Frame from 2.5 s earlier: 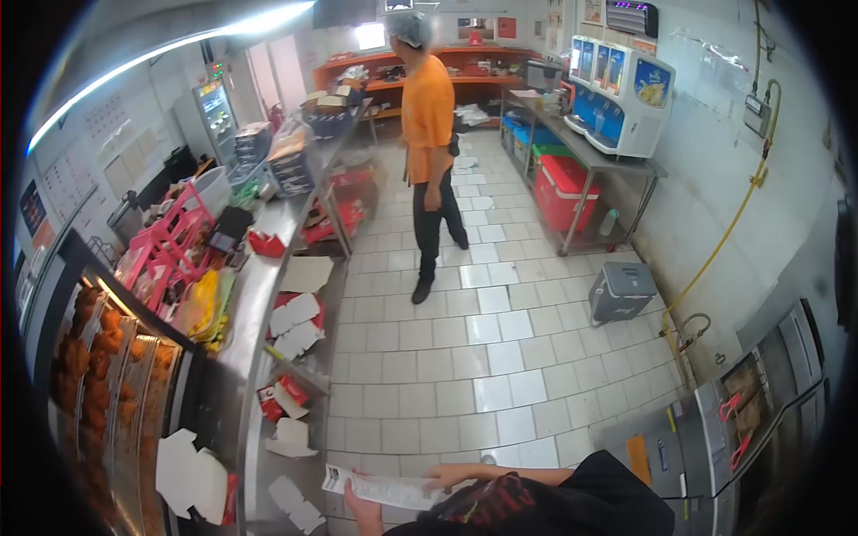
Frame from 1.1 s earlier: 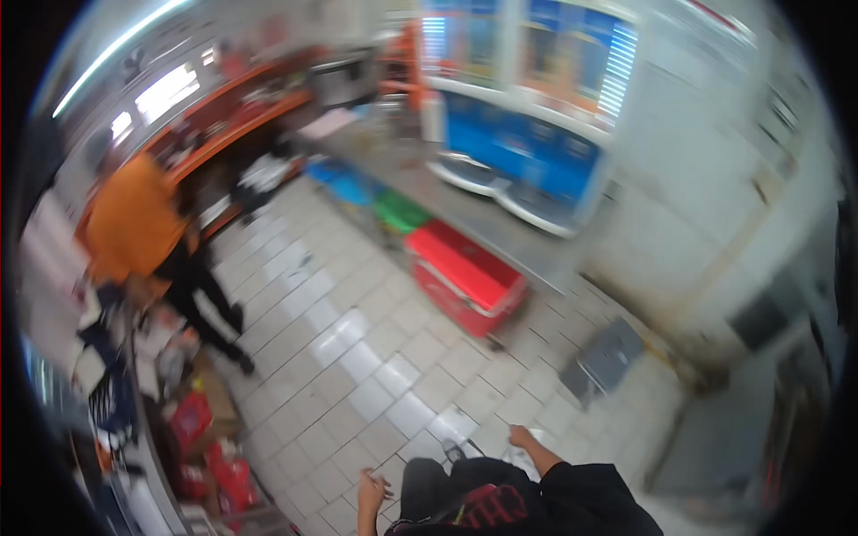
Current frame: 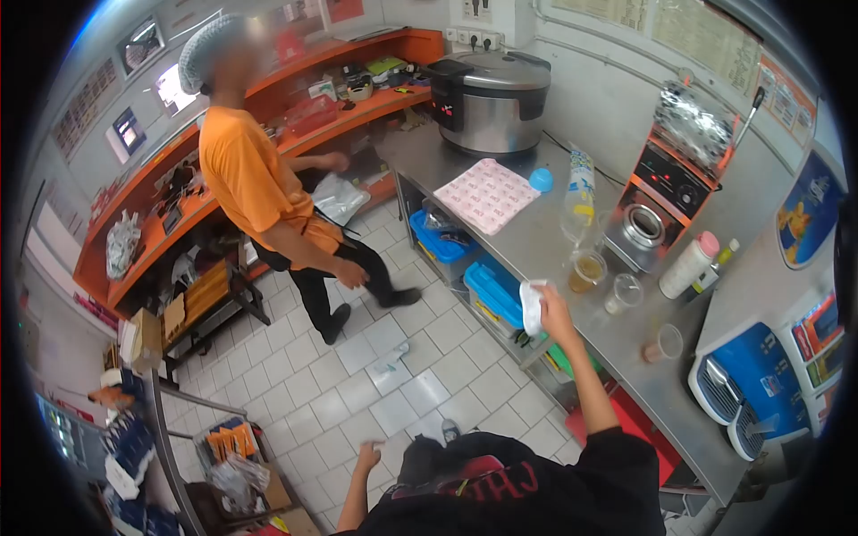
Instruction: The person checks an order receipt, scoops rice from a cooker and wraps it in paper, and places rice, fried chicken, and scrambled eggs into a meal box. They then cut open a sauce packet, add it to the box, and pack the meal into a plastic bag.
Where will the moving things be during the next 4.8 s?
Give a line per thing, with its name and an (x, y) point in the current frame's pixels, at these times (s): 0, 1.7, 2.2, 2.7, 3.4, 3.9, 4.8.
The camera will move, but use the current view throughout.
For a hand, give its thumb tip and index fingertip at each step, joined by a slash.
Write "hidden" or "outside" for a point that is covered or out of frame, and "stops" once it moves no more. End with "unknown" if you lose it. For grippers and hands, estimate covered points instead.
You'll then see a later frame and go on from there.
long white order receipt: (532, 307) (542, 217) stops
round rice cooker lid: (491, 70) hidden (570, 26) hidden hidden hidden (504, 18)
small blue plastic bowl: (540, 178) (540, 178) (540, 178) (540, 178) (551, 154) (519, 59) (465, 83)

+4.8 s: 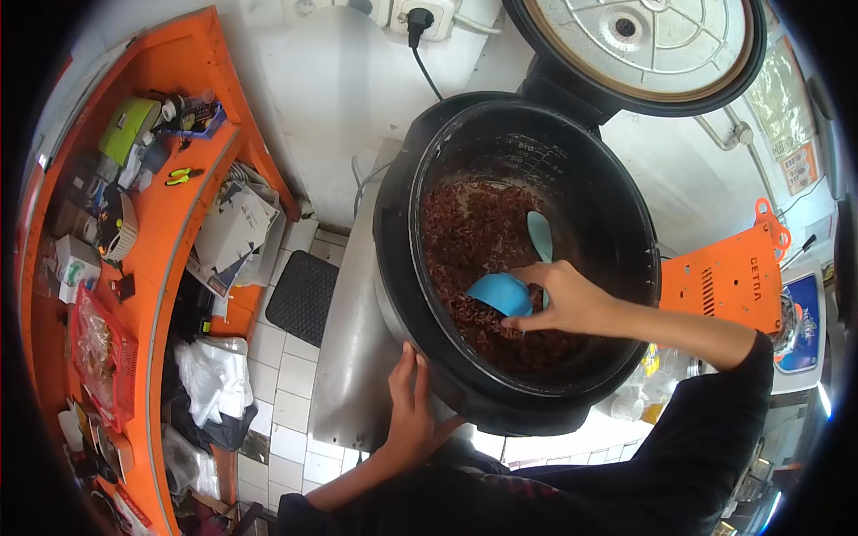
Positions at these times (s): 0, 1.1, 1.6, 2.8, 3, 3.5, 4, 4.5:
small blue plastic bowl: (500, 295) (534, 328) (686, 361) (548, 408) (548, 408) (604, 368) (611, 366) (611, 366)
portion of red rice: (480, 312) (525, 345) (676, 363) hidden hidden (551, 411) stops
left hand: (463, 413)/(421, 354) (462, 414)/(419, 356) (438, 419)/(433, 411) (520, 460)/(527, 452) (521, 459)/(524, 455) (535, 455)/(532, 453) (528, 458)/(534, 451) (526, 431)/(521, 434)
right hand: (516, 325)/(515, 292) (565, 340)/(546, 305) (720, 364)/(689, 350) (546, 424)/(572, 398) (546, 425)/(572, 398) (601, 387)/(627, 367) (592, 450)/(588, 446) (590, 420)/(593, 416)

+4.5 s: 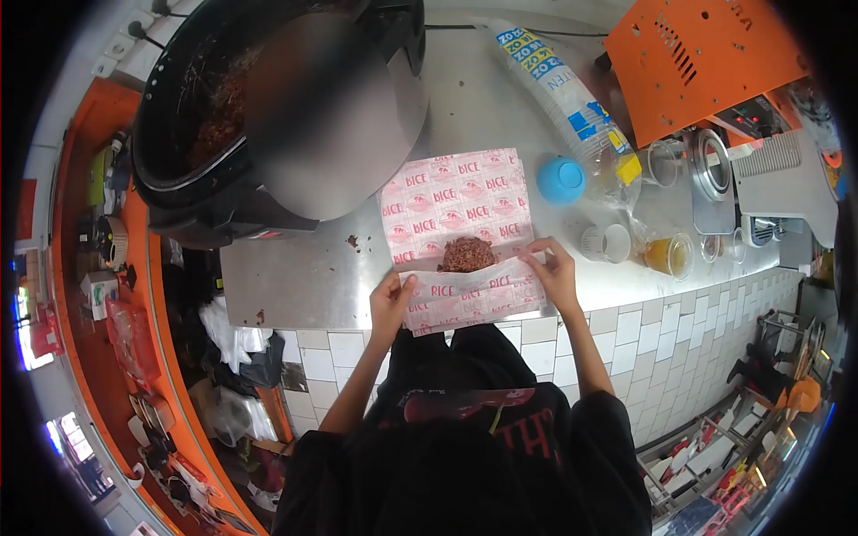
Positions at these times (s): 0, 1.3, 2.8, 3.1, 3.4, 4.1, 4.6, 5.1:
pink printed rice wrapping paper: (463, 251) (573, 316) (459, 284) (458, 287) (469, 274) (534, 285) (571, 337) (625, 502)
left hand: (414, 281)/(412, 287) (471, 260)/(472, 251) (434, 282)/(430, 269) (433, 298)/(438, 274) (428, 268)/(432, 252) (476, 254)/(471, 244) (542, 274)/(526, 267) (605, 269)/(626, 259)
right hand: (527, 261)/(531, 254) (457, 320)/(472, 290) (503, 259)/(488, 246) (516, 281)/(501, 261) (494, 253)/(485, 227) (519, 240)/(526, 230) (535, 301)/(540, 293) (595, 452)/(592, 434)

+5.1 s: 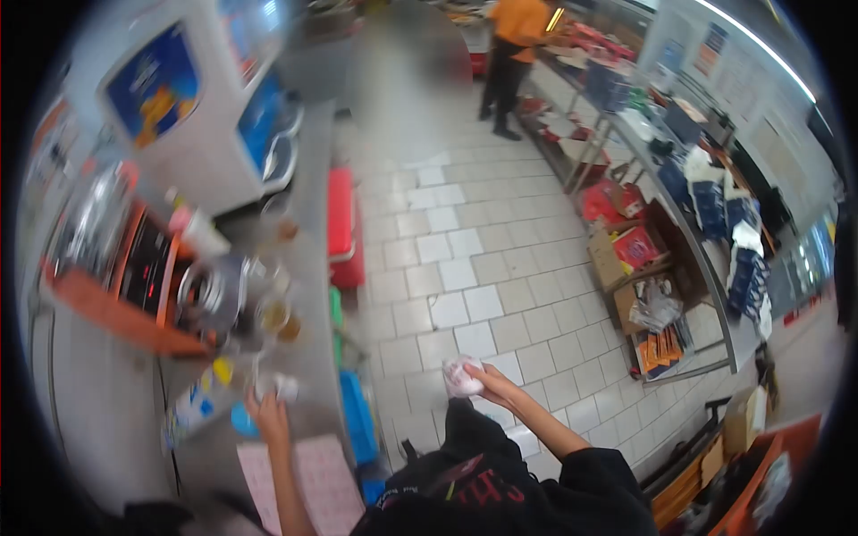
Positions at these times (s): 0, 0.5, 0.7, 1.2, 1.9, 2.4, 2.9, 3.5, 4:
long white order receipt: (275, 387) (476, 250) (492, 184) (515, 85) (483, 45) (479, 27) (448, 15) (416, 14) (408, 23)
pink printed rice wrapping paper: (463, 377) (504, 258) (519, 200) (559, 111) (504, 68) (495, 49) (475, 36) (443, 29) (427, 24)
left hand: (286, 401)/(273, 386) (500, 218)/(484, 209) (507, 152)/(492, 157) (503, 72)/(503, 75) (479, 30)/(481, 33) (475, 17)/(479, 20) (442, 5)/(444, 6) (411, 6)/(415, 8) (410, 15)/(411, 19)
right hand: (467, 363)/(456, 363) (534, 224)/(494, 220) (546, 157)/(509, 173) (565, 84)/(552, 90) (506, 50)/(504, 53) (494, 33)/(493, 37) (471, 21)/(467, 26) (443, 15)/(438, 22) (431, 13)/(425, 15)

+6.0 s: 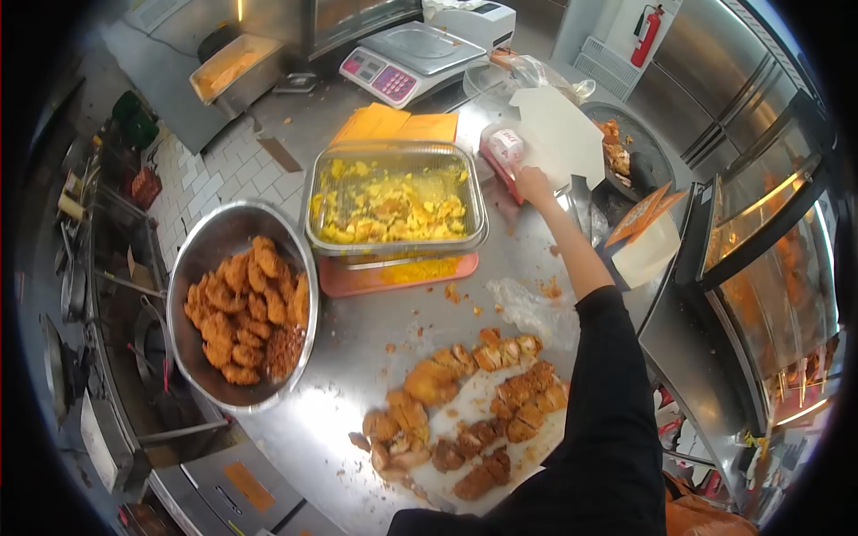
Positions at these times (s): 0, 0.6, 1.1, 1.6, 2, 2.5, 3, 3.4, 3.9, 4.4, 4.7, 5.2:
long white order receipt: hidden outside outside outside outside outside outside outside outside outside outside (759, 458)

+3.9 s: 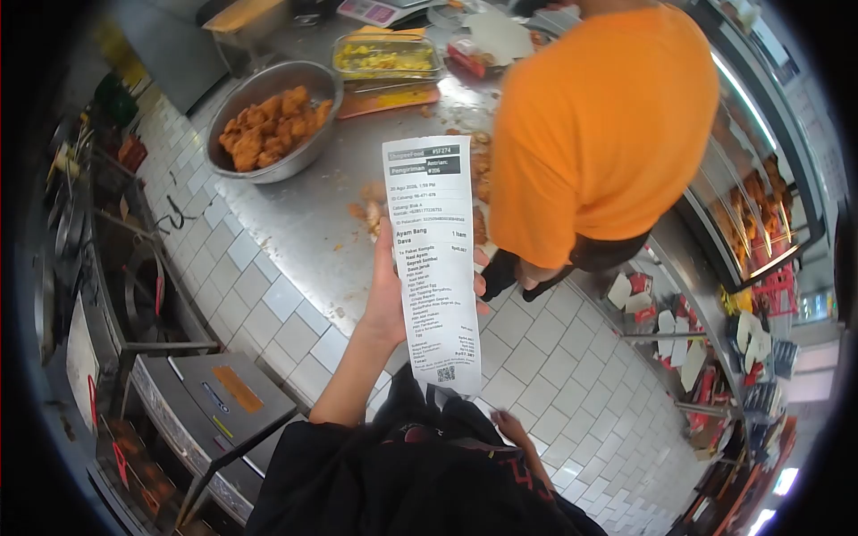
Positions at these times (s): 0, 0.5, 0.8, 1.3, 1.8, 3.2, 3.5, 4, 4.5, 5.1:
long white order receipt: (434, 264) (622, 355) (643, 346) (732, 253) (780, 173) (749, 29) (760, 52) (813, 194) (745, 285) (634, 191)
pink printed rice wrapping paper: (461, 47) (461, 47) (461, 47) (461, 47) (461, 47) (461, 47) (461, 47) (461, 47) (461, 47) (665, 207)
red and white cardboard meal box: (485, 47) (485, 47) (485, 47) (485, 47) (485, 47) (485, 47) (485, 47) (485, 47) (485, 47) (670, 214)
small clear plastic container: hidden hidden hidden hidden hidden hidden (769, 49) (821, 177) (745, 261) (638, 186)
left hand: (379, 220)/(466, 222) (632, 347)/(628, 342) (656, 337)/(650, 330) (736, 252)/(732, 248) (781, 183)/(777, 175) (751, 52)/(734, 22) (780, 64)/(762, 37) (828, 185)/(820, 166) (754, 271)/(739, 267) (647, 185)/(624, 183)
right hand: (495, 415)/(491, 415) (535, 448)/(532, 447) (628, 365)/(619, 362) (791, 267)/(789, 261) (822, 192)/(819, 189) (828, 212)/(831, 202) (831, 216)/(833, 206) (802, 243)/(804, 234) (681, 243)/(674, 250) (685, 227)/(678, 233)

